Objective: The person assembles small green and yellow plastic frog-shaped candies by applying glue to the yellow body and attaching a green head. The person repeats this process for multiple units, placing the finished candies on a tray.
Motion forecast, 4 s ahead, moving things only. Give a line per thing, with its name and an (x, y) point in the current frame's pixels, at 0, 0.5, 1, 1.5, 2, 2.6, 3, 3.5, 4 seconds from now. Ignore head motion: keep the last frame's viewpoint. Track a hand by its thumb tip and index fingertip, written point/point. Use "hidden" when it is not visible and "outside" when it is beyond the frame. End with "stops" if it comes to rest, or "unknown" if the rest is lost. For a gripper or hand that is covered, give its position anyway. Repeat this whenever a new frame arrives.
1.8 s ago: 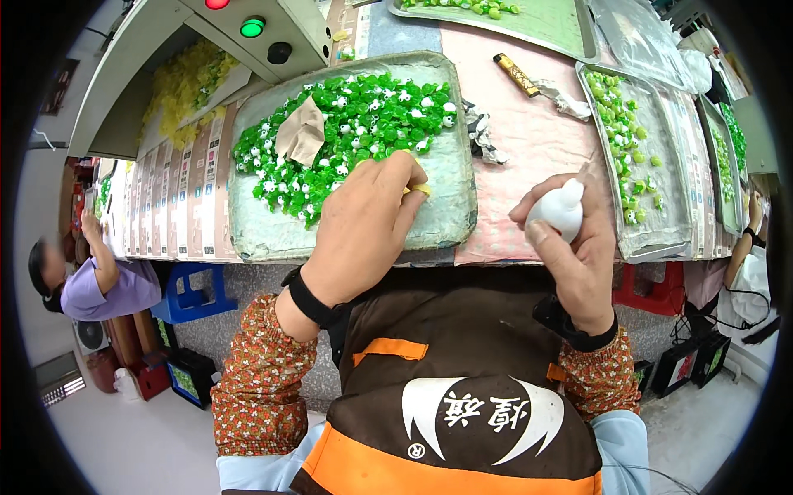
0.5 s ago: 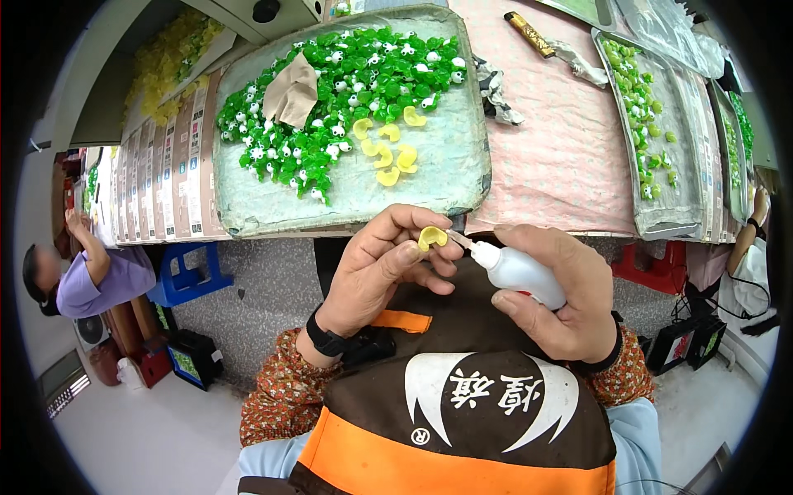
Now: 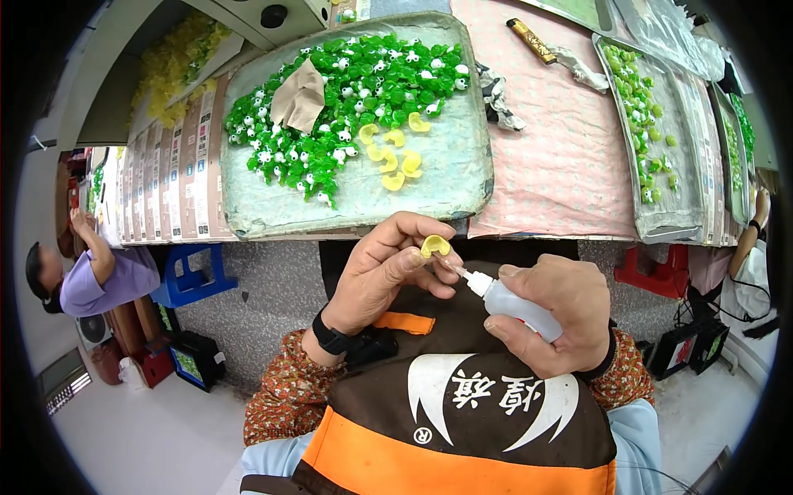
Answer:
white glue bottle: (517, 307) (511, 305) (515, 299) (515, 298) (511, 296) (513, 296) (514, 305) (506, 308) (501, 308)
yellow plastic shell: (435, 246) (436, 251) (435, 252) (435, 251) (430, 248) (428, 245) (422, 247) stops
left hand: (416, 247)/(444, 229) (419, 248)/(448, 236) (415, 246)/(444, 244) (418, 249)/(440, 241) (421, 253)/(432, 234) (420, 257)/(427, 226) stops
right hand: (493, 323)/(504, 280) (486, 320)/(500, 277) (489, 313)/(507, 275) (492, 309)/(507, 272) (487, 309)/(499, 266) (491, 307)/(504, 266) (486, 320)/(503, 279) (480, 322)/(498, 284) (478, 319)/(492, 283)

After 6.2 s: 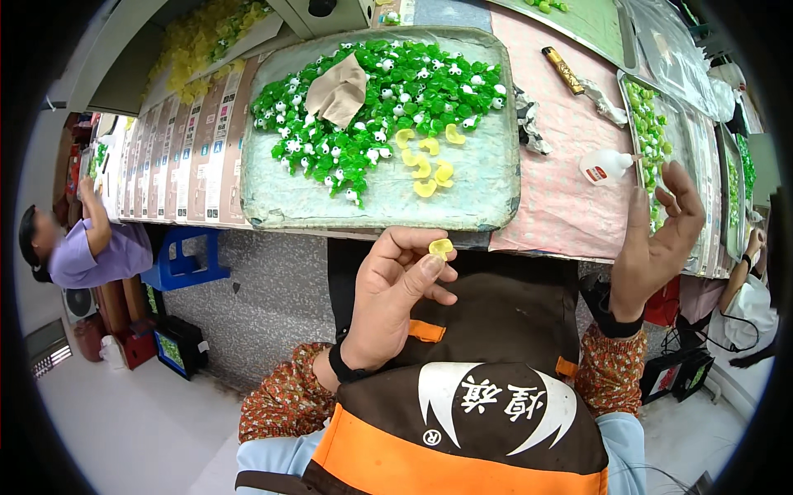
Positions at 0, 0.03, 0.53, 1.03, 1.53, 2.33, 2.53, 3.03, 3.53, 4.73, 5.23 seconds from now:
yellow plastic shell: (441, 249) (442, 249) (402, 217) (414, 229) (456, 251) (466, 261) (465, 262) (466, 262) (469, 263) (476, 260) (460, 255)
green and white plastic figure: (470, 123) (470, 123) (470, 120) (465, 147) (466, 260) (472, 261) (471, 263) (471, 264) (474, 264) (478, 261) (466, 253)
left hand: (431, 256)/(438, 237) (431, 256)/(438, 237) (387, 227)/(402, 202) (395, 238)/(416, 212) (445, 265)/(456, 233) (460, 275)/(466, 243) (458, 276)/(467, 244) (459, 278)/(469, 245) (462, 278)/(473, 250) (467, 264)/(480, 238) (447, 251)/(456, 240)
right hand: (633, 185)/(656, 167) (642, 192)/(667, 177) (503, 127)/(487, 114) (486, 155)/(487, 143) (490, 272)/(488, 265) (489, 281)/(490, 270) (491, 283)/(491, 270) (488, 284)/(485, 268) (490, 277)/(487, 273) (495, 268)/(501, 257) (485, 271)/(481, 245)

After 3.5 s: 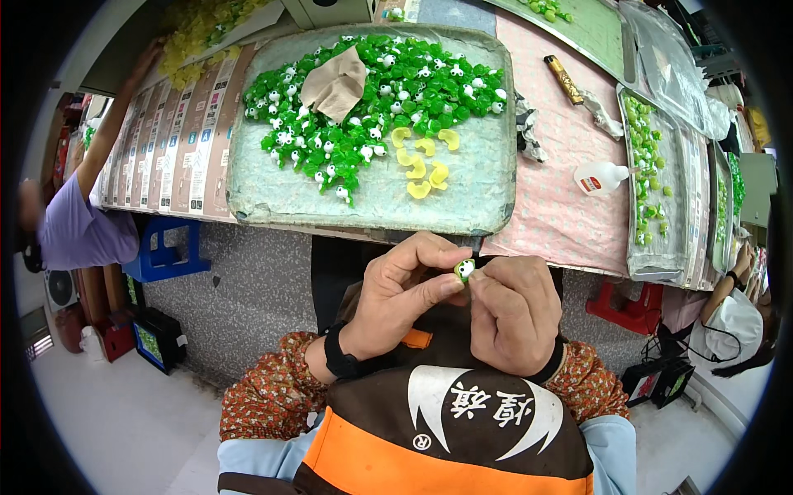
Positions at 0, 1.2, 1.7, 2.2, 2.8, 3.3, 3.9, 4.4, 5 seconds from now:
yellow plastic shell: (461, 269) (468, 265) (453, 260) (454, 263) (455, 270) (454, 284) (454, 289) (455, 292) (462, 291)
green and white plastic figure: (466, 270) (471, 267) (459, 258) (458, 263) (459, 267) (458, 279) (458, 285) (458, 288) (465, 286)
left hand: (453, 283)/(465, 255) (459, 269)/(473, 244) (439, 256)/(449, 244) (445, 262)/(443, 252) (444, 260)/(441, 257) (440, 271)/(436, 268) (442, 277)/(434, 276) (443, 279)/(436, 279) (450, 279)/(446, 277)
right hand: (481, 283)/(481, 279) (487, 274)/(495, 264) (477, 277)/(475, 251) (478, 273)/(475, 258) (477, 286)/(485, 269) (474, 298)/(487, 289) (470, 299)/(486, 295) (470, 301)/(485, 298) (478, 300)/(490, 298)

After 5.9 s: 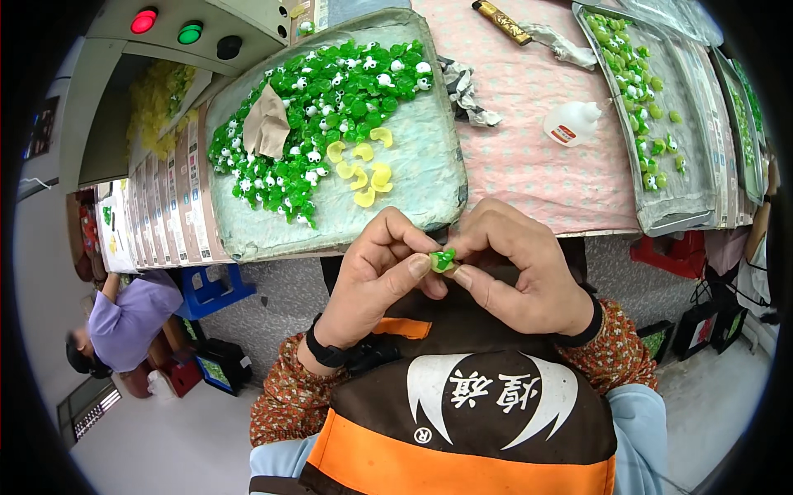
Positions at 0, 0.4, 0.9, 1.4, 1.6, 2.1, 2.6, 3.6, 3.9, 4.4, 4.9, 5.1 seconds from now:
yellow plastic shell: (440, 262) (434, 257) (428, 255) (425, 258) (426, 257) (426, 258) (424, 264) (420, 260) (421, 262) (497, 244) hidden hidden
green and white plastic figure: (444, 259) (438, 255) (434, 254) (430, 259) (430, 259) (428, 262) (426, 268) (427, 263) (428, 264) (504, 244) hidden hidden
left hand: (421, 257)/(423, 248) (418, 249)/(431, 239) (413, 252)/(415, 232) (425, 274)/(418, 238) (424, 271)/(420, 235) (412, 253)/(415, 241) (416, 260)/(413, 248) (415, 273)/(414, 246) (423, 282)/(413, 248) (440, 276)/(451, 241) (337, 222)/(343, 195) (311, 185)/(322, 166)
right hand: (464, 271)/(467, 261) (462, 265)/(461, 249) (452, 264)/(455, 249) (446, 266)/(454, 254) (445, 266)/(452, 252) (446, 268)/(446, 254) (442, 273)/(441, 259) (443, 268)/(447, 260) (444, 268)/(450, 261) (518, 255)/(527, 245) (667, 168)/(677, 141) (592, 150)/(611, 96)

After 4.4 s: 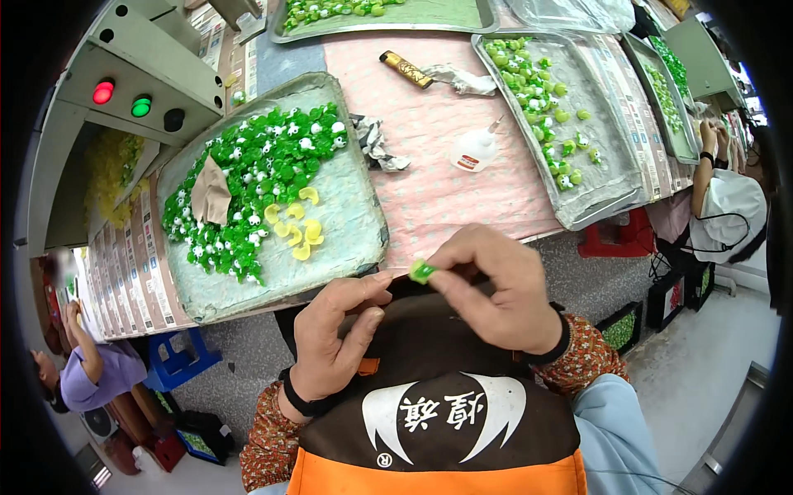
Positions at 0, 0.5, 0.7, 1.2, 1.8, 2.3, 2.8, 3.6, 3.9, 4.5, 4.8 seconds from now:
white glue bottle: (475, 151) (475, 151) (475, 151) (483, 170) (405, 257) (390, 276) (420, 324) (410, 346) (413, 341) (416, 343) (418, 350)
yellow plastic shell: (309, 194) (309, 194) (309, 194) (310, 196) (368, 273) (363, 302) (344, 300) (349, 304) (351, 306) (349, 307) (340, 303)
left hand: (377, 311)/(380, 278) (279, 277)/(281, 253) (253, 247)/(260, 229) (304, 201)/(301, 190) (359, 280)/(356, 269) (353, 310)/(367, 282) (322, 309)/(343, 283) (328, 316)/(348, 287) (328, 312)/(350, 290) (324, 315)/(351, 291) (318, 316)/(338, 285)
right hand: (440, 278)/(445, 268) (576, 164)/(582, 136) (496, 169)/(507, 115) (465, 176)/(474, 150) (372, 287)/(382, 240) (369, 296)/(379, 264) (412, 345)/(397, 294) (399, 362)/(390, 325) (401, 356)/(395, 325) (402, 360)/(395, 320) (405, 362)/(400, 332)

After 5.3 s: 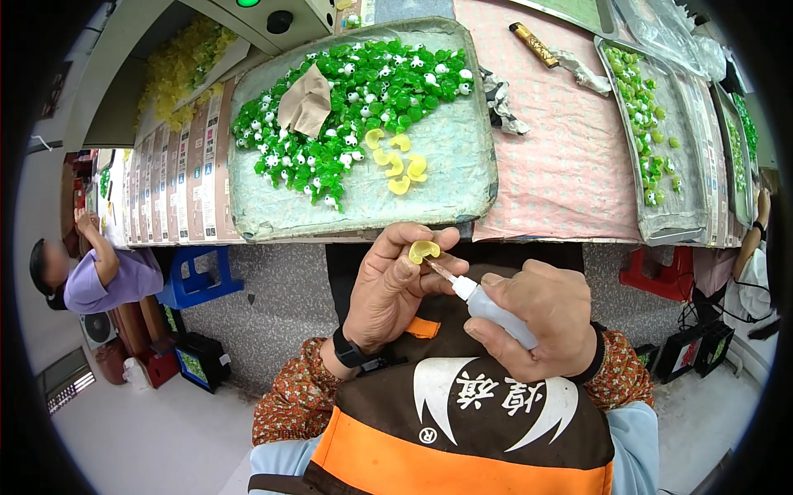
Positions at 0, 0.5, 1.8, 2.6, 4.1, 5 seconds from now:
white glue bottle: (498, 316) (495, 317) (501, 300) (506, 298) (584, 139) (584, 139)
yellow plastic shell: (424, 251) (421, 248) (429, 236) (434, 242) (439, 253) (436, 263)
left hand: (402, 261)/(425, 233) (400, 259)/(420, 229) (414, 244)/(426, 220) (423, 249)/(435, 224) (418, 249)/(444, 239) (413, 256)/(444, 251)
right hand: (474, 326)/(489, 285) (473, 323)/(489, 286) (486, 303)/(499, 272) (488, 307)/(501, 267) (620, 172)/(649, 132) (530, 168)/(521, 135)

